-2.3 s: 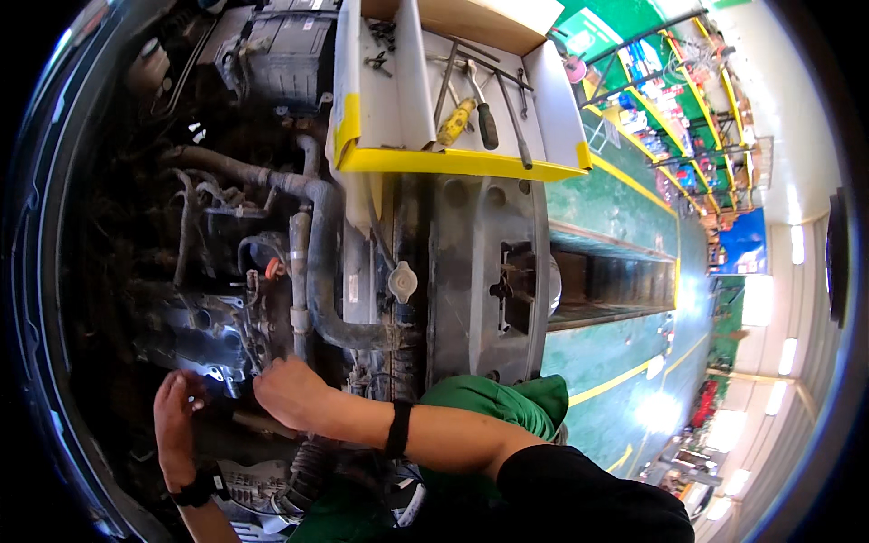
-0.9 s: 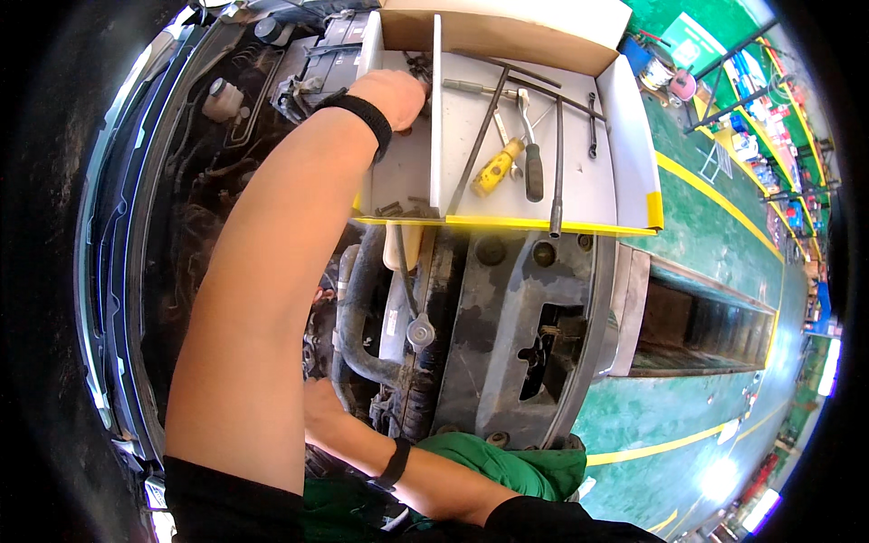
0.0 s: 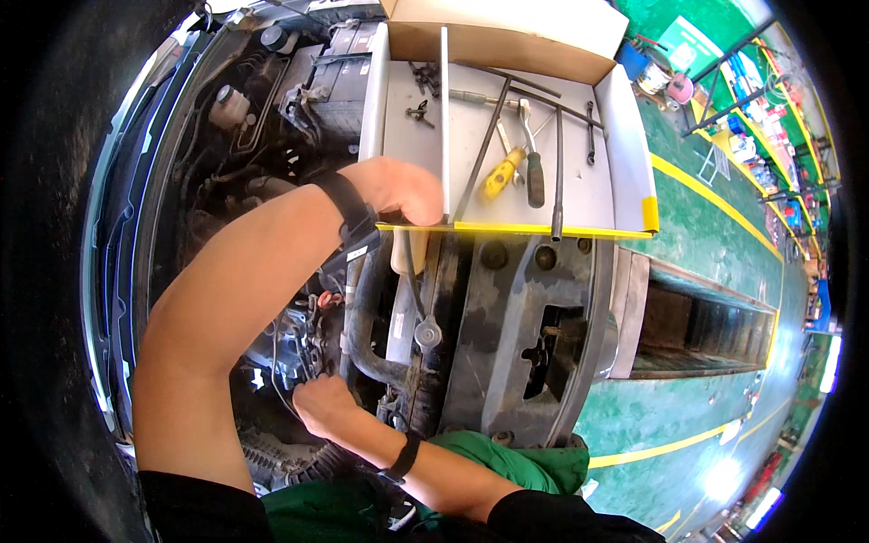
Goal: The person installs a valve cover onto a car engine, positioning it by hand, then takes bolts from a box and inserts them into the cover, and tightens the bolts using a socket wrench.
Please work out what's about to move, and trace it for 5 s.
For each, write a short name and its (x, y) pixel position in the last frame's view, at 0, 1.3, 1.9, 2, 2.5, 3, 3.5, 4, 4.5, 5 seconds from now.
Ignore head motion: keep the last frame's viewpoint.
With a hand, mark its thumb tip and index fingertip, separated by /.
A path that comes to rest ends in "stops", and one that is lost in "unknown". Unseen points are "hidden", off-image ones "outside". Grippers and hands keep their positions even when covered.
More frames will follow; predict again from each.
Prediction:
steel bolt: hidden (429, 148) (281, 376) (294, 396) (306, 372) (316, 353) (323, 350) stops
left hand: (424, 213)/(421, 214) (428, 134)/(440, 148) (273, 373)/(283, 369) (293, 386)/(297, 378) (311, 399)/(299, 388) (315, 354)/(314, 347) (319, 351)/(316, 344) stops
right hand: (314, 405)/(317, 402) (322, 400)/(336, 393) (314, 377)/(324, 377) (317, 364)/(318, 374) (332, 373)/(326, 385) (327, 377)/(326, 391) stops

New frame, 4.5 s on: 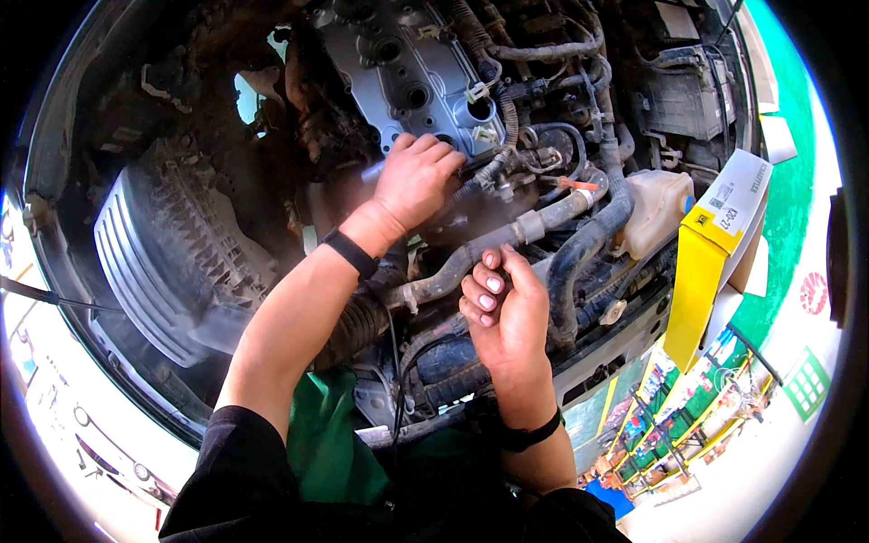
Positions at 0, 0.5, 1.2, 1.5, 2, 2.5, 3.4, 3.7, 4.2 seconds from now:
right hand: (509, 243)/(496, 264) (509, 244)/(497, 263) (507, 246)/(484, 250) (506, 248)/(485, 255) (504, 242)/(486, 252) (504, 239)/(487, 246) (510, 238)/(495, 245) (516, 237)/(501, 245) (516, 234)/(504, 242)

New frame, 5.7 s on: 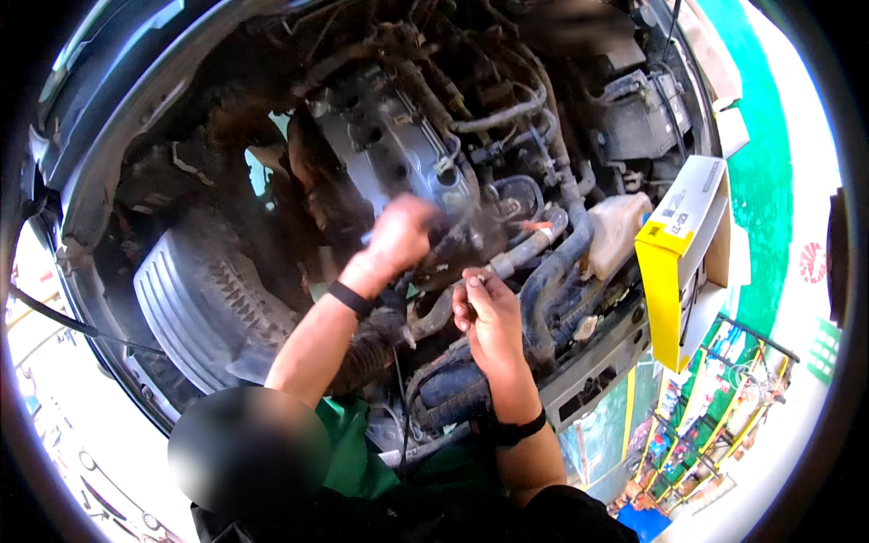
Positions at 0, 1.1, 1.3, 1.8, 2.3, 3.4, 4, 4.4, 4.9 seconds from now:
steel bolt: (481, 278) (447, 299) (451, 293) (449, 293) (451, 297) stops
left hand: (422, 226)/(438, 214) (407, 190)/(409, 178) (403, 189)/(406, 178) (402, 189)/(404, 179) (409, 191)/(405, 184) (401, 190)/(401, 185) (405, 190)/(403, 186) (403, 189)/(403, 185) (408, 187)/(406, 179)
right hand: (472, 277)/(466, 273) (435, 299)/(426, 291) (447, 307)/(436, 277) (443, 314)/(436, 273) (445, 316)/(437, 280) (449, 314)/(441, 281) unknown

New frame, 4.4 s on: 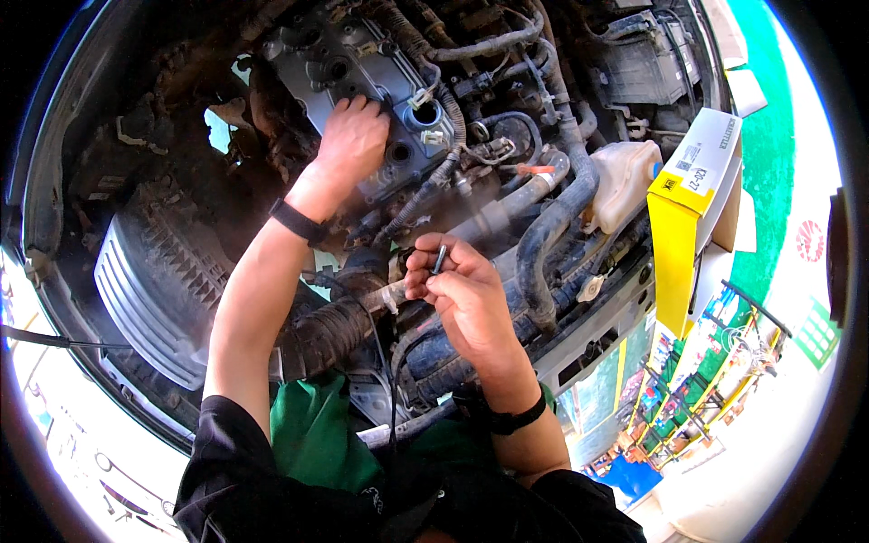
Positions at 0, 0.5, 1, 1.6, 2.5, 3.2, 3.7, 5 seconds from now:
steel bolt: (440, 259) (439, 259) (440, 258) (440, 253) (353, 128) hidden hidden hidden
left hand: (376, 134)/(376, 128) (381, 131)/(379, 122) (374, 138)/(379, 124) (396, 136)/(387, 118) (366, 127)/(365, 112) (348, 93)/(346, 73) (325, 95)/(320, 78) (295, 88)/(289, 68)

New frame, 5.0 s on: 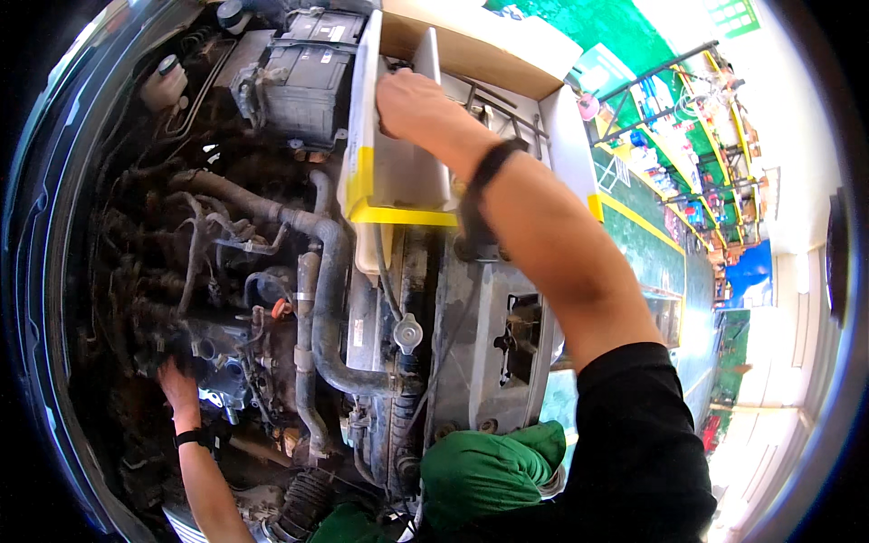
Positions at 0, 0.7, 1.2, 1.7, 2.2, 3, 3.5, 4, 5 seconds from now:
steel bolt: hidden hidden hidden hidden (491, 141) (262, 390) (264, 398) (166, 368) hidden
steel bolt: hidden hidden hidden hidden hidden (266, 402) (278, 388) (271, 403) (272, 411)
left hand: (184, 362)/(170, 353) (183, 364)/(174, 357) (194, 365)/(185, 364) (200, 351)/(190, 343) (199, 350)/(192, 342) (195, 358)/(177, 344) (274, 436)/(256, 409) (165, 371)/(159, 361) (166, 339)/(158, 332)
right hand: (391, 109)/(394, 109) (402, 203)/(395, 209) (440, 199)/(435, 198) (465, 187)/(437, 173) (481, 139)/(461, 126) (263, 396)/(256, 386) (275, 394)/(269, 384) (269, 406)/(266, 399) (273, 415)/(266, 408)

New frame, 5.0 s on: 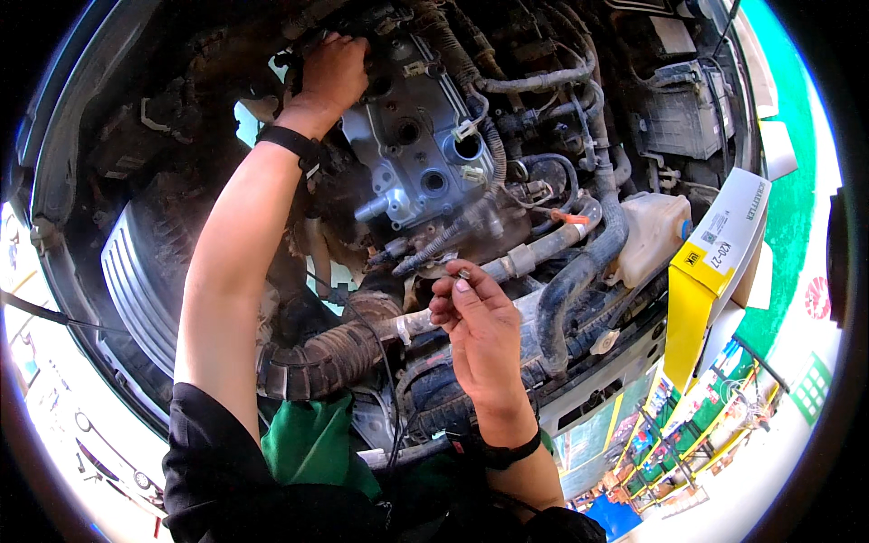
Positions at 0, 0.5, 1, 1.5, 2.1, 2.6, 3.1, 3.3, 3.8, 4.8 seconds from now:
left hand: (362, 60)/(363, 46) (360, 55)/(357, 42) (344, 63)/(318, 48) (368, 89)/(322, 71) (380, 95)/(339, 77) (393, 96)/(363, 88) (392, 89)/(357, 86) (398, 86)/(358, 87) (399, 91)/(360, 94) (401, 90)/(364, 94)
right hand: (462, 280)/(452, 262) (462, 283)/(450, 265) (457, 287)/(447, 267) (495, 255)/(483, 252) (390, 57)/(387, 41) (388, 53)/(379, 45) (395, 56)/(393, 50) (408, 56)/(405, 48) (413, 56)/(413, 50) (404, 56)/(407, 51)

